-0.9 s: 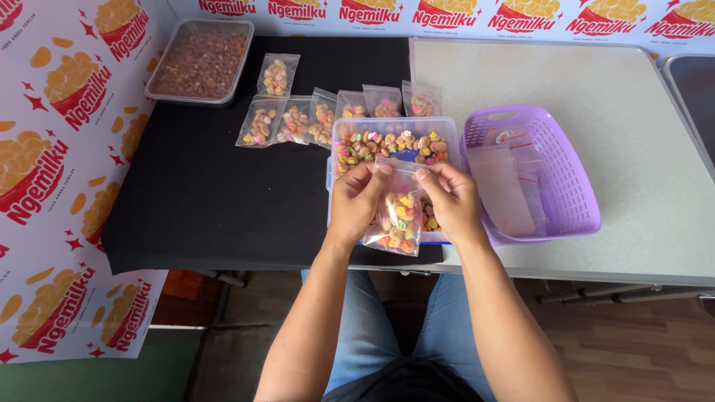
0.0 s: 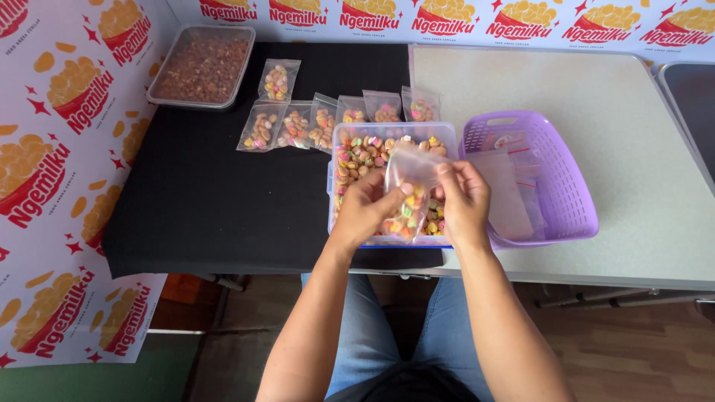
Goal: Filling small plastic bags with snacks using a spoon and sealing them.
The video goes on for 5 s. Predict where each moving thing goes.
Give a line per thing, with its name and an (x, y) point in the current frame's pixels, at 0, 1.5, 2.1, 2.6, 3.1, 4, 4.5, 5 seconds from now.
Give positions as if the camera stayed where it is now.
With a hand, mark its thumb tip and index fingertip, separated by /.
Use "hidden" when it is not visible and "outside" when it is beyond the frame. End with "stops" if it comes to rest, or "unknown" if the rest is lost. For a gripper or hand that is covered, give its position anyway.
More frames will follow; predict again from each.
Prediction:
small zip bag filled with colorful snacks: (409, 195) (296, 52) (319, 75) (346, 43) stops
empty clear zip bag: hidden hidden hidden hidden (509, 154) (520, 132) (451, 179) (405, 148)
left hand: (413, 186)/(408, 177) (306, 61)/(286, 63) (324, 82)/(297, 86) (322, 62)/(321, 60) (381, 274)/(363, 257) (415, 278)/(423, 270) (424, 193)/(430, 183) (424, 179)/(421, 175)
right hand: (442, 167)/(438, 170) (432, 205)/(436, 185) (443, 220)/(445, 198) (457, 194)/(457, 179) (525, 155)/(534, 147) (546, 128)/(540, 123) (468, 157)/(466, 143) (423, 174)/(433, 160)

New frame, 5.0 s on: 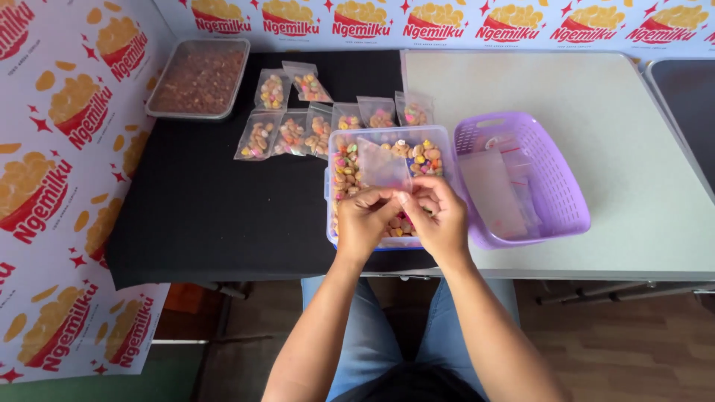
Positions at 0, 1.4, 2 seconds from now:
empty clear zip bag: (383, 169) (397, 165) (401, 197)
left hand: (403, 198)/(400, 194) (423, 226)/(418, 211) (411, 233)/(414, 167)
right hand: (401, 194)/(411, 180) (432, 192)/(430, 196) (421, 197)/(425, 189)

